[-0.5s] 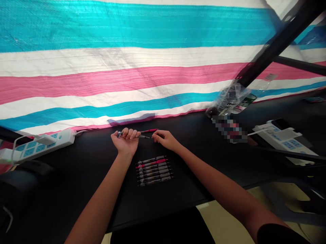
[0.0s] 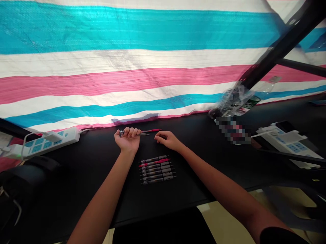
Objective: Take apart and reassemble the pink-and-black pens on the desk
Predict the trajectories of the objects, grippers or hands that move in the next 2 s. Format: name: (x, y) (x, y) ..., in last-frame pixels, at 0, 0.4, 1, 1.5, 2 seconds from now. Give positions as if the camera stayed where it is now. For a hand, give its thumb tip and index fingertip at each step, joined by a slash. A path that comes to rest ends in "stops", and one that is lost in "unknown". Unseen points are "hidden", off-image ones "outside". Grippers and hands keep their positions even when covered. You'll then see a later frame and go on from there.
grey-and-black pen: (134, 133) (134, 133) (135, 134) (137, 134) (144, 132)
left hand: (117, 128)/(125, 136) (116, 129)/(126, 136) (117, 130)/(126, 137) (116, 128)/(128, 137) (129, 122)/(140, 131)
right hand: (155, 137)/(156, 140) (155, 137)/(156, 140) (155, 138)/(156, 141) (155, 138)/(155, 140) (154, 137)/(152, 134)

